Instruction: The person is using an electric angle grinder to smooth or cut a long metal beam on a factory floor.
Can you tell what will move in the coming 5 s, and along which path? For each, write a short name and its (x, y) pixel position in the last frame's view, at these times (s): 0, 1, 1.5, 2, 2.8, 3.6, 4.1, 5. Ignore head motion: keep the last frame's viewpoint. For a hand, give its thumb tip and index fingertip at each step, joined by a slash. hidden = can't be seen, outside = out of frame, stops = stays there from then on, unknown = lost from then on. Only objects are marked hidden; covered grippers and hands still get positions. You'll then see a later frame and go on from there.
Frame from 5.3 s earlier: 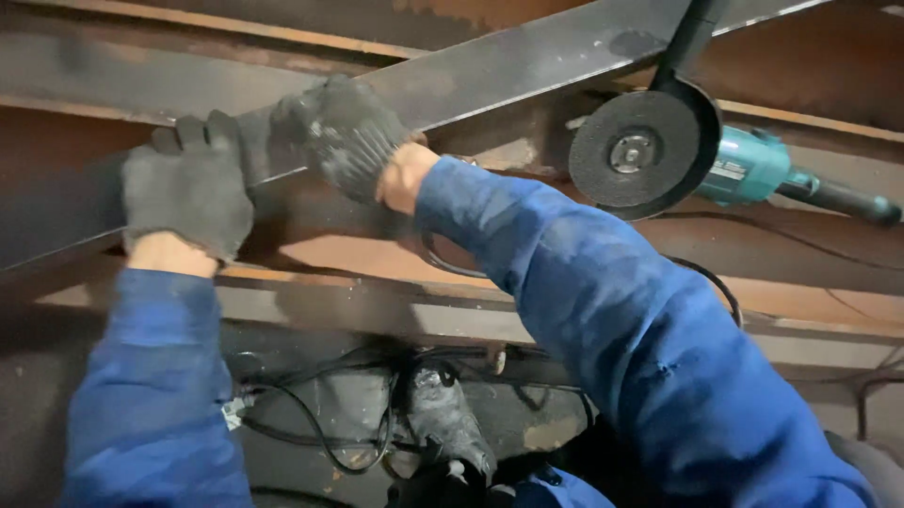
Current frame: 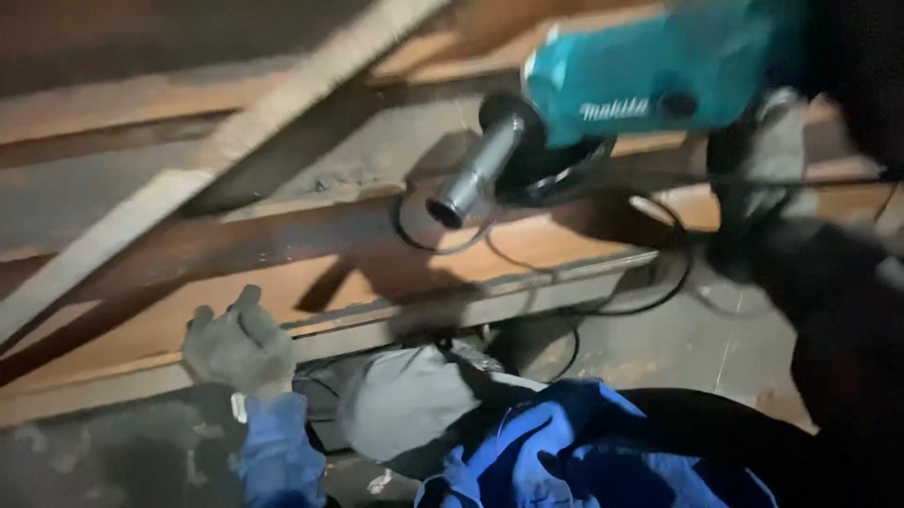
teal angle grinder: (621, 87) (631, 187) (625, 159) (659, 94) (708, 86) (654, 97) (734, 42) (754, 18)
left hand: (252, 305)/(259, 298) (576, 244)/(564, 258) (602, 210)/(569, 208) (619, 144)/(588, 135) (644, 126)/(615, 94) (598, 126)/(566, 94) (660, 65)/(625, 39) (700, 10)/outside
right hand: (872, 275)/(849, 241) (682, 187)/(649, 130) (719, 195)/(688, 136) (723, 180)/(718, 107) (752, 181)/(755, 138) (705, 197)/(735, 124) (769, 156)/(786, 100) (758, 154)/(799, 101)

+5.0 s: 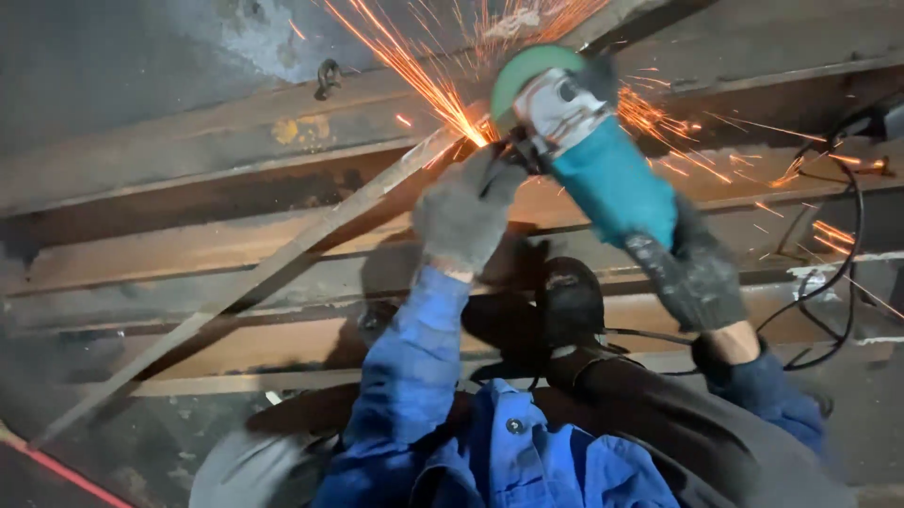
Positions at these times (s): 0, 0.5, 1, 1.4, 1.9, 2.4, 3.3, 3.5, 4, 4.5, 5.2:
teal angle grinder: (590, 152) (562, 184) (612, 183) (634, 183) (605, 197) (594, 223) (631, 217) (531, 238) (593, 213) (547, 234) (602, 232)
left hand: (522, 169)/(501, 153) (501, 196)/(484, 194) (539, 194)/(512, 194) (556, 188)/(534, 178) (530, 206)/(506, 204) (523, 229)/(498, 224) (556, 228)/(524, 221) (464, 263)/(434, 263) (508, 234)/(471, 228) (479, 267)/(447, 257) (520, 255)/(488, 238)
right hand: (629, 243)/(673, 192) (610, 274)/(651, 214) (641, 277)/(687, 227) (651, 277)/(687, 226) (625, 300)/(671, 243) (626, 323)/(671, 258) (643, 319)/(682, 256) (583, 337)/(621, 262) (588, 332)/(629, 265) (597, 331)/(638, 268) (635, 329)/(665, 270)

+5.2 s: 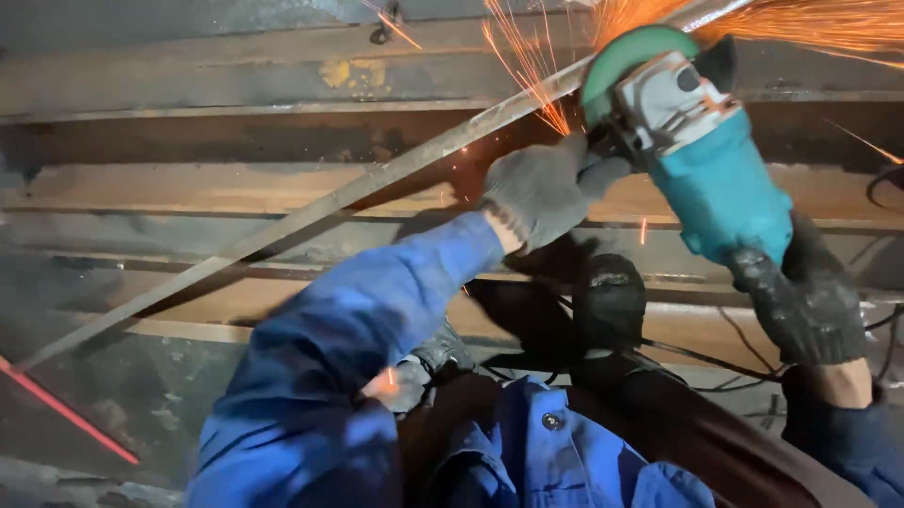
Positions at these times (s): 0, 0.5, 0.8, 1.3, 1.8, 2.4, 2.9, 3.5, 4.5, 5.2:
teal angle grinder: (699, 152) (682, 152) (629, 174) (676, 148) (735, 141) (689, 148) (610, 191) (650, 173) (764, 114) (762, 123)
left hand: (615, 169)/(573, 163) (607, 172)/(570, 167) (559, 199)/(526, 191) (600, 159)/(570, 144) (634, 137)/(622, 127) (585, 160)/(604, 148) (522, 206)/(527, 192) (553, 182)/(551, 176) (643, 128)/(606, 105) (632, 149)/(587, 142)
right hand: (726, 257)/(759, 202) (722, 262)/(767, 206) (666, 283)/(713, 218) (682, 266)/(739, 218) (739, 248)/(777, 205) (696, 259)/(735, 212) (645, 300)/(697, 233) (674, 281)/(721, 221) (777, 224)/(782, 194) (778, 230)/(789, 198)

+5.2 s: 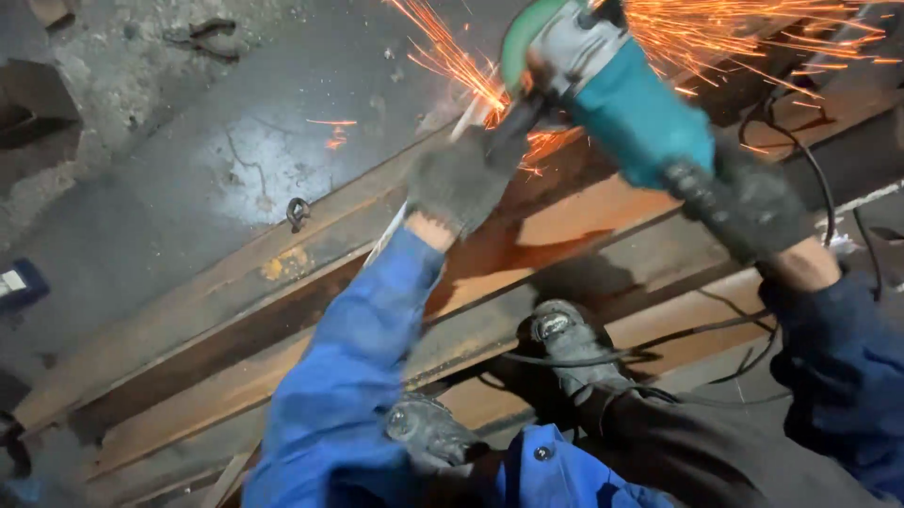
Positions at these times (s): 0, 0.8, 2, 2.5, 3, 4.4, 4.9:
teal angle grinder: (614, 87) (477, 240) (440, 265) (418, 313) (426, 312) (398, 348) (431, 344)
left hand: (514, 152)/(482, 157) (426, 324)/(410, 307) (400, 355)/(396, 340) (393, 400)/(395, 392) (389, 405)/(399, 395) (386, 434)/(397, 426) (379, 436)/(392, 430)
right hand: (668, 173)/(684, 136) (571, 300)/(584, 213) (555, 301)/(540, 214) (515, 343)/(501, 255) (529, 344)/(520, 257) (483, 378)/(471, 298) (543, 368)/(536, 285)

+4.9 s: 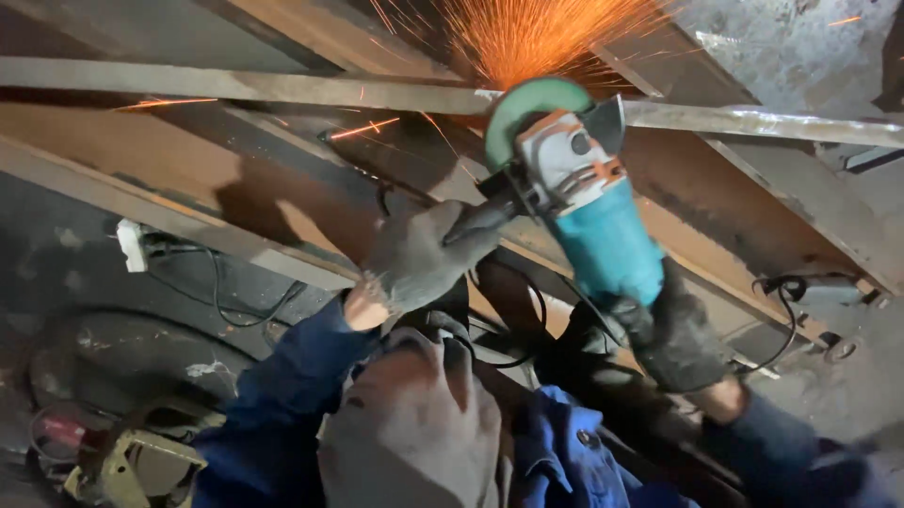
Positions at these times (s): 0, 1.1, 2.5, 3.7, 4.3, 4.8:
teal angle grinder: (590, 209) (611, 236) (560, 246) (564, 241) (620, 245) (680, 239)
left hand: (497, 233)/(475, 232) (531, 228)/(512, 216) (504, 224)/(495, 202) (503, 221)/(488, 200) (596, 209)/(573, 191) (660, 200)/(636, 182)
right hand: (620, 301)/(661, 249) (595, 331)/(620, 291) (549, 339)/(583, 301) (551, 338)/(578, 302) (587, 338)/(614, 311) (628, 332)/(636, 316)

